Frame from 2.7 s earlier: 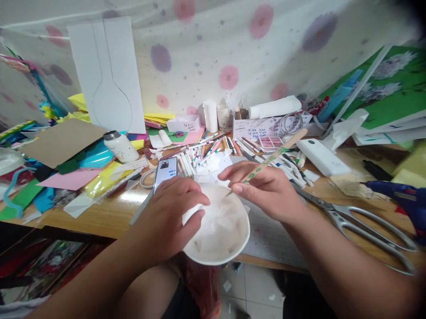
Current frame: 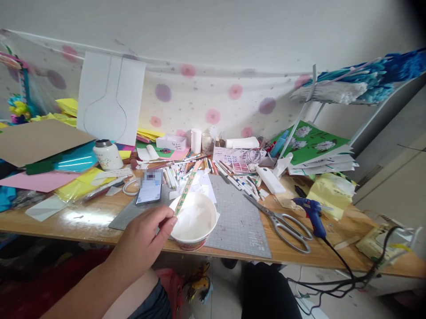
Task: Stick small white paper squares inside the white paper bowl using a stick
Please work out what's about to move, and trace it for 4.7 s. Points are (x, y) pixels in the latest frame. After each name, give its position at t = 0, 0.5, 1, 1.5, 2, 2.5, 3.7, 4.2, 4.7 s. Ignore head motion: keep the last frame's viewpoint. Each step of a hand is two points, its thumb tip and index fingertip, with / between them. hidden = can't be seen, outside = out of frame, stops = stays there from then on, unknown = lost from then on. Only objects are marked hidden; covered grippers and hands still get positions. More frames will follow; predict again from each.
flat wooden stick: (186, 190) (211, 200) (233, 169) (213, 199) (218, 195) (229, 187) (229, 199) (229, 198) (238, 177)
small white paper squares: hidden hidden hidden (199, 197) (205, 190) (207, 184) (201, 189) (201, 192) (195, 190)
left hand: (173, 218)/(170, 229) (182, 206)/(179, 215) (178, 181)/(178, 186) (178, 184)/(176, 189) (188, 198)/(185, 199) (199, 188)/(197, 182) (203, 191)/(204, 187) (199, 193)/(197, 196) (197, 191)/(200, 193)

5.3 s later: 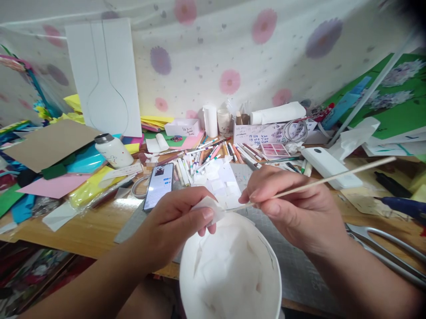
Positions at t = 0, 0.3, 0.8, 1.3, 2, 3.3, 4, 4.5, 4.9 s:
flat wooden stick: (311, 184) (302, 179) (302, 176) (305, 178) (306, 178) (307, 179) (307, 179) (315, 184) (298, 174)
small white paper squares: (210, 209) (213, 209) (216, 211) (216, 213) (218, 216) (218, 214) (224, 210) stops
left hand: (214, 208)/(213, 231) (219, 214)/(213, 238) (220, 208)/(212, 232) (222, 210)/(213, 232) (223, 212)/(213, 235) (223, 217)/(215, 233) (224, 214)/(218, 220) (220, 210)/(217, 220) (213, 208)/(214, 220)
right hand: (261, 207)/(258, 200) (256, 203)/(249, 200) (258, 202)/(253, 197) (260, 204)/(255, 196) (258, 203)/(254, 200) (258, 207)/(252, 200) (259, 202)/(255, 199) (251, 206)/(248, 206) (260, 191)/(259, 189)

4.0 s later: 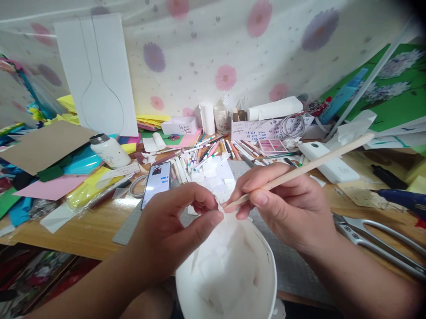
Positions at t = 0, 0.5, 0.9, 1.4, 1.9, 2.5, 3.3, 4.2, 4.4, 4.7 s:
flat wooden stick: (299, 172) (307, 177) (290, 168) (288, 169) (311, 162) (301, 175) (318, 199) (284, 159) (284, 158) (279, 164)
small white paper squares: (218, 206) (217, 209) (217, 206) (218, 206) (211, 194) (219, 202) (217, 203) (205, 189) (204, 191) (216, 197)
left hand: (219, 210)/(213, 217) (216, 206)/(212, 217) (208, 205)/(208, 217) (210, 207)/(208, 218) (202, 199)/(203, 210) (209, 197)/(212, 208) (206, 192)/(207, 207) (187, 193)/(176, 203) (190, 192)/(174, 200) (199, 197)/(197, 198)
right hand: (252, 197)/(247, 195) (244, 201)/(240, 202) (253, 187)/(252, 184) (253, 185)/(251, 185) (248, 182)/(244, 183) (239, 195)/(234, 197) (232, 208)/(224, 214) (244, 170)/(246, 174) (251, 168)/(252, 170) (260, 174)/(259, 178)

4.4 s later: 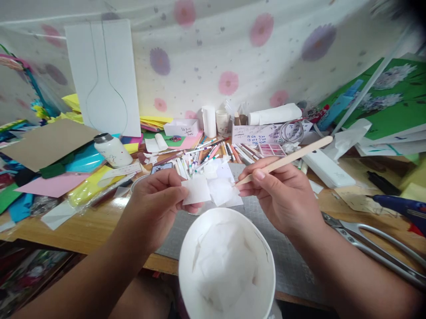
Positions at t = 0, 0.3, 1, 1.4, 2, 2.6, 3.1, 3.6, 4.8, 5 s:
flat wooden stick: (284, 162) (279, 167) (310, 181) (308, 185) (317, 190) (316, 189) (312, 186) (307, 187) (321, 193) (320, 193)
small white paper squares: (208, 191) (219, 197) (211, 205) (207, 204) (206, 207) (208, 208) (208, 209) (210, 215) (206, 205) (206, 206)
left hand: (194, 192)/(179, 199) (202, 197)/(201, 198) (220, 212)/(209, 223) (219, 209)/(209, 218) (219, 211)/(207, 227) (221, 213)/(205, 228) (219, 216)/(205, 231) (220, 221)/(214, 229) (221, 211)/(211, 221) (221, 211)/(211, 222)
right hand: (253, 171)/(253, 173) (262, 176)/(260, 180) (254, 202)/(251, 197) (251, 205)/(247, 201) (255, 213)/(252, 204) (255, 210)/(253, 205) (252, 207)/(248, 203) (252, 209)/(248, 203) (250, 216)/(245, 210) (251, 213)/(246, 209)

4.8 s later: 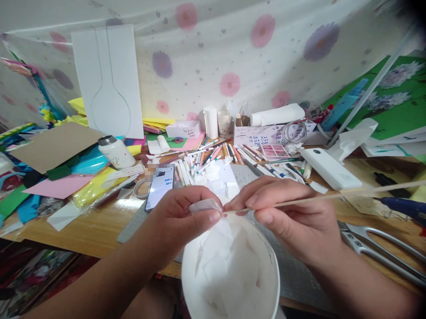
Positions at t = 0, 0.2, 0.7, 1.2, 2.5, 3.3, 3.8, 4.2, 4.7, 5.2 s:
flat wooden stick: (326, 197) (325, 197) (322, 197) (321, 196) (303, 184) (282, 192) (274, 196) (287, 179) (281, 177) (289, 184)
small white paper squares: (208, 208) (208, 209) (208, 209) (209, 208) (213, 202) (218, 223) (219, 234) (216, 203) (216, 207) (217, 203)
left hand: (223, 214)/(213, 224) (223, 214)/(214, 224) (224, 213)/(212, 224) (220, 210)/(212, 229) (201, 189)/(195, 200) (189, 192)/(188, 207) (206, 224)/(213, 228) (211, 211)/(212, 193) (209, 214)/(212, 195) (212, 208)/(211, 191)
right hand: (253, 219)/(248, 214) (254, 217)/(249, 213) (253, 217)/(248, 215) (248, 218)/(243, 219) (245, 208)/(239, 215) (256, 230)/(258, 236) (250, 237)/(249, 243) (256, 202)/(252, 198) (253, 195)/(250, 192) (245, 210)/(242, 208)

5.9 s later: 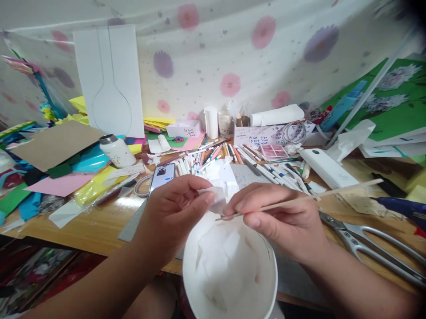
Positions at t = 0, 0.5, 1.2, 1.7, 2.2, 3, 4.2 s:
flat wooden stick: (300, 199) (312, 188) (313, 188) (313, 190) (311, 190) (311, 190) (303, 193)
small white paper squares: (214, 198) (217, 208) (218, 216) (218, 219) (219, 219) (219, 221) (221, 218)
left hand: (212, 195)/(211, 200) (215, 208)/(217, 218) (217, 208)/(219, 223) (218, 209)/(220, 220) (216, 211)/(218, 222) (217, 210)/(218, 225) (212, 207)/(217, 219)
right hand: (242, 223)/(237, 218) (256, 207)/(254, 199) (255, 207)/(254, 199) (253, 210)/(249, 205) (252, 212)/(247, 210) (252, 212)/(246, 208) (240, 217)/(234, 222)

